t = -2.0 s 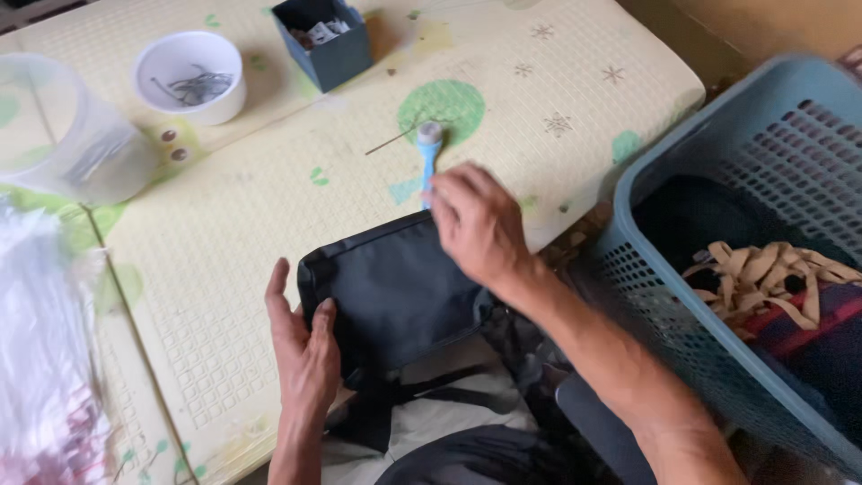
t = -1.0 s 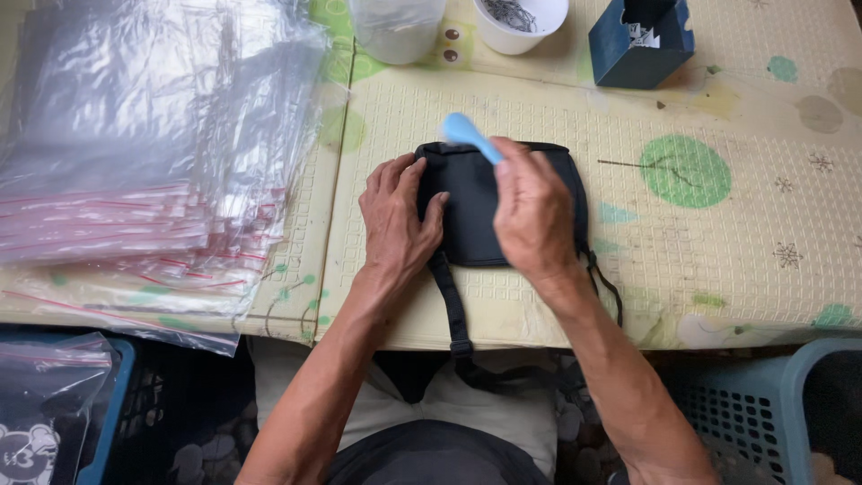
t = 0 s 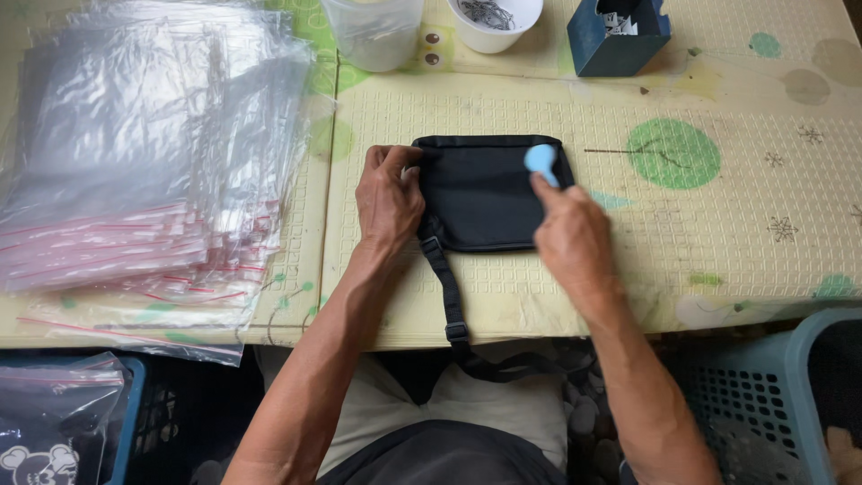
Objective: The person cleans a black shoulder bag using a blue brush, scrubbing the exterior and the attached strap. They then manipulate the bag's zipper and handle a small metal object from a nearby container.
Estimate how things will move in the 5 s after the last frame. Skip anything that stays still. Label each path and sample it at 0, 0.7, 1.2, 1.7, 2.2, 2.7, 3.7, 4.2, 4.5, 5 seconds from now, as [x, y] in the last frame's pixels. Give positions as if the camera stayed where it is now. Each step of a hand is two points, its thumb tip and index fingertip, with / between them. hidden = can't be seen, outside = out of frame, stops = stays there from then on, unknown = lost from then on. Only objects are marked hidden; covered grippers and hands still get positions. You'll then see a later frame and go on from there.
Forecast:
black shoulder bag: [490, 193] [493, 193] [486, 186] [489, 185] [484, 174] [488, 177] [488, 176] [488, 177] [508, 170] [488, 176]
blue cleaning brush: [550, 176] [609, 202] [569, 204] [560, 223] [562, 160] [468, 235] [452, 243] [550, 202] [423, 138] [566, 183]
left hand: [416, 170]/[422, 155] [411, 172]/[421, 161] [405, 168]/[416, 163] [407, 168]/[416, 157] [406, 167]/[415, 158] [406, 169]/[413, 157] [429, 177]/[419, 170] [434, 195]/[413, 161] stops
right hand: [550, 215]/[529, 184] [614, 250]/[614, 207] [583, 257]/[582, 208] [577, 268]/[577, 225] [577, 201]/[564, 167] [486, 267]/[474, 228] [466, 280]/[460, 236] [566, 242]/[557, 196] [448, 176]/[430, 137] [577, 234]/[568, 190]

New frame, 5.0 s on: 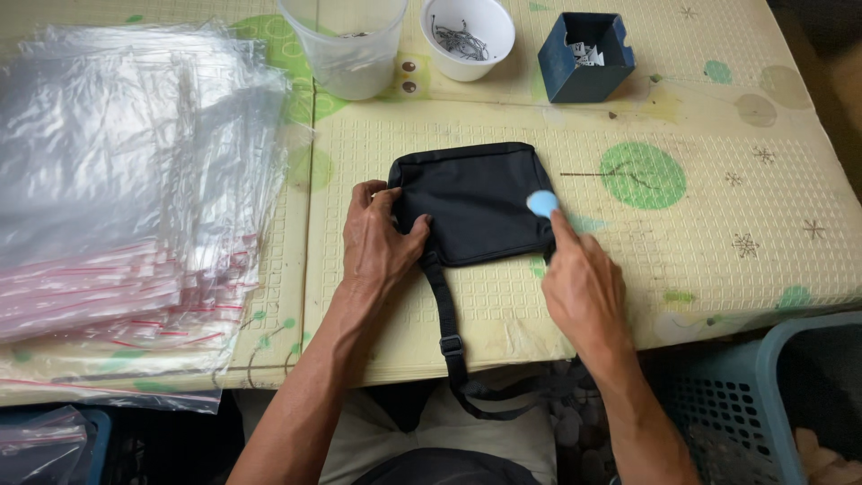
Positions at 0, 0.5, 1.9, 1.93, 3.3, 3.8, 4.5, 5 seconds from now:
black shoulder bag: [471, 203] [490, 212] [469, 197] [469, 195] [466, 194] [466, 198] [453, 196] [472, 197]
blue cleaning brush: [548, 210] [607, 246] [629, 238] [615, 235] [541, 192] [563, 177] [461, 153] [533, 158]
left hand: [425, 223]/[397, 193] [452, 230]/[454, 199] [398, 250]/[415, 235] [394, 253]/[418, 230] [423, 243]/[406, 229] [420, 246]/[406, 233] [423, 244]/[402, 228] [433, 245]/[405, 225]
right hand: [561, 261]/[551, 217] [615, 277]/[616, 249] [633, 270]/[628, 245] [620, 271]/[616, 244] [553, 226]/[550, 191] [567, 212]/[564, 180] [477, 181]/[465, 143] [551, 186]/[534, 160]

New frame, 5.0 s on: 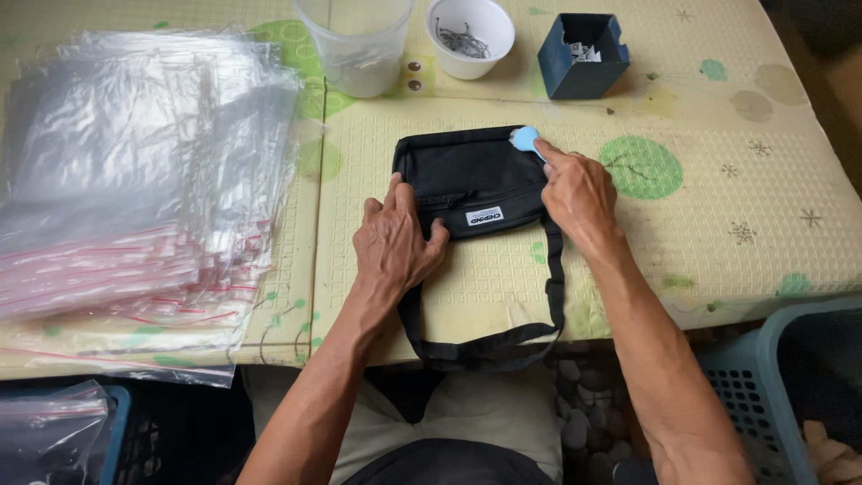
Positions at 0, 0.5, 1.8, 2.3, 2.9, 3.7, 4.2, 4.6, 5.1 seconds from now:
blue cleaning brush: [533, 147] [566, 203] [507, 227] [541, 162] [539, 211] [558, 222] [466, 239] [542, 213] [519, 222]
left hand: [437, 227]/[411, 209] [447, 228]/[411, 207] [444, 236]/[416, 207] [447, 226]/[415, 211] [430, 201]/[410, 220] [433, 207]/[417, 221] [437, 227]/[421, 220] [434, 237]/[434, 215] [430, 212]/[429, 208]
right hand: [551, 174]/[535, 149] [585, 233]/[566, 200] [530, 270]/[518, 232] [549, 190]/[538, 164] [553, 250]/[545, 209] [575, 251]/[564, 221] [476, 259]/[466, 225] [560, 244]/[546, 219] [526, 245]/[518, 215]

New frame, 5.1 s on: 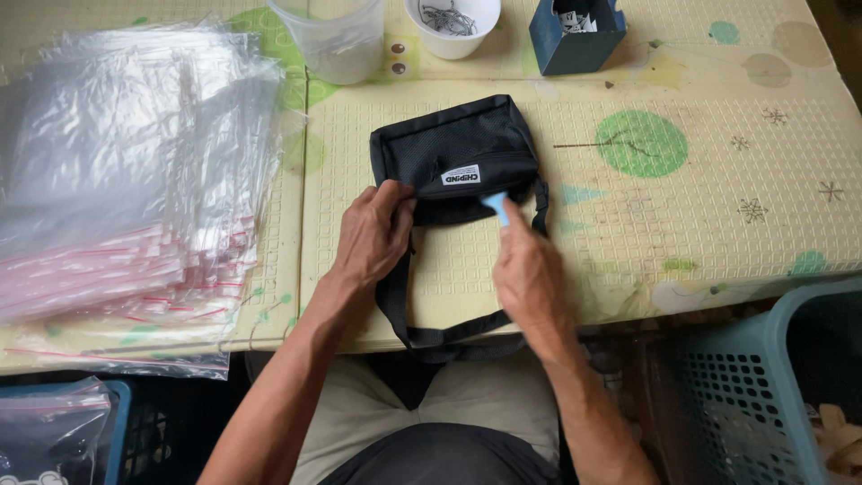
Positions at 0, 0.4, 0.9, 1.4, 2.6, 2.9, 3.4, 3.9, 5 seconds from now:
black shoulder bag: [455, 158] [455, 156] [461, 164] [454, 159] [440, 153] [444, 153] [455, 149] [442, 152] [464, 139]
blue cleaning brush: [501, 210] [444, 225] [497, 252] [521, 217] [431, 225] [504, 207] [649, 179] [625, 208] [625, 208]
left hand: [411, 201]/[410, 198] [419, 203]/[431, 181] [422, 206]/[431, 193] [420, 205]/[422, 199] [424, 203]/[418, 169] [441, 220]/[428, 177] [445, 210]/[442, 184] [414, 228]/[419, 192] [529, 277]/[512, 262]
right hand: [510, 234]/[502, 202] [473, 241]/[458, 228] [509, 273]/[495, 280] [524, 224]/[534, 211] [447, 247]/[433, 217] [525, 229]/[501, 205] [653, 205]/[657, 176] [507, 157]/[498, 142] [529, 173]/[516, 154]

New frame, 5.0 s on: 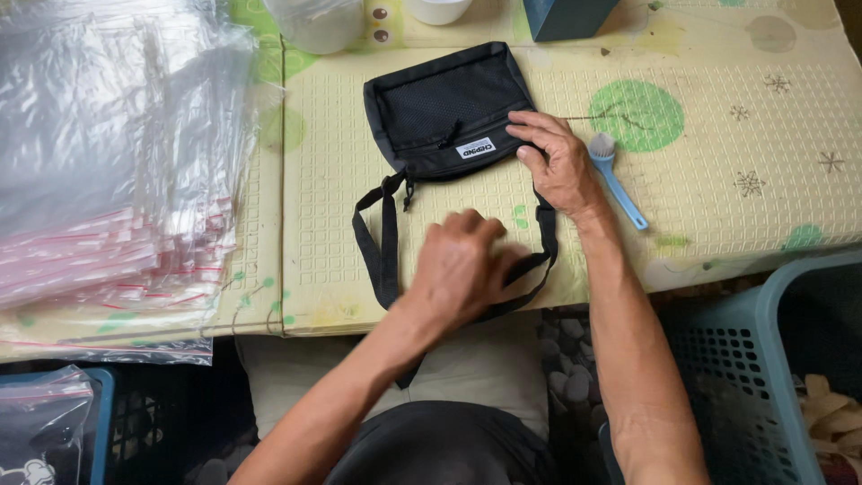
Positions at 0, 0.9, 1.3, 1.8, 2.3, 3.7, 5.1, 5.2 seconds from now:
black shoulder bag: [448, 112] [451, 110] [453, 110] [455, 106] [454, 108] [460, 111] [403, 106] [408, 104]
left hand: [516, 257]/[499, 242] [552, 278]/[536, 290] [518, 266]/[512, 271] [482, 301]/[483, 314] [415, 313]/[405, 300] [428, 299]/[426, 294] [322, 159]/[324, 140] [327, 160]/[335, 143]
right hand: [517, 148]/[504, 127] [518, 145]/[506, 130] [519, 146]/[507, 131] [523, 147]/[508, 128] [521, 147]/[506, 129] [436, 299]/[424, 258] [482, 290]/[494, 302] [485, 302]/[493, 315]

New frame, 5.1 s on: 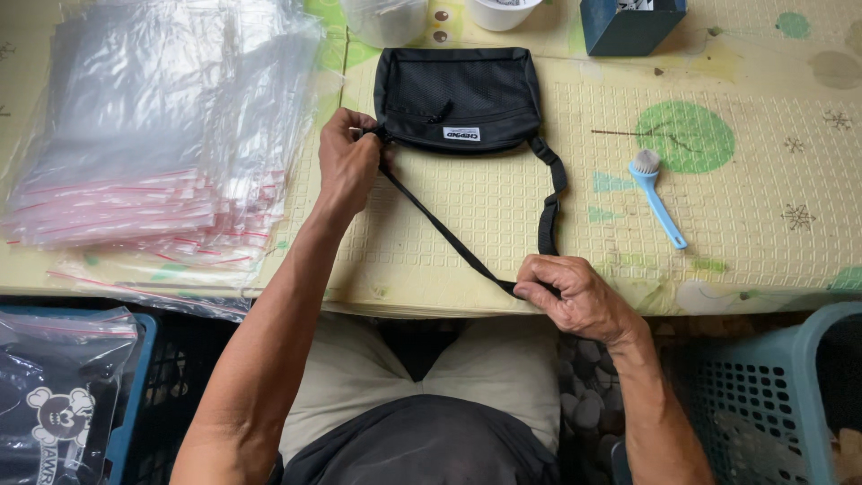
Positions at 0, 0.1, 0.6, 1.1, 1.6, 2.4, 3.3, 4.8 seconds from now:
black shoulder bag: [458, 100] [462, 98] [478, 121] stops
left hand: [373, 144]/[376, 127] [377, 146]/[386, 131] [390, 180]/[406, 166] [492, 189]/[491, 177] [499, 163]/[492, 152] [502, 155]/[493, 151] [502, 160]/[494, 155] [506, 175]/[500, 172]
right hand: [513, 284]/[523, 297] [515, 296]/[521, 311] [531, 336]/[537, 335] [551, 238]/[561, 245] [540, 211]/[545, 221] [557, 194]/[563, 187] [512, 180]/[524, 166] [571, 146]/[571, 121]

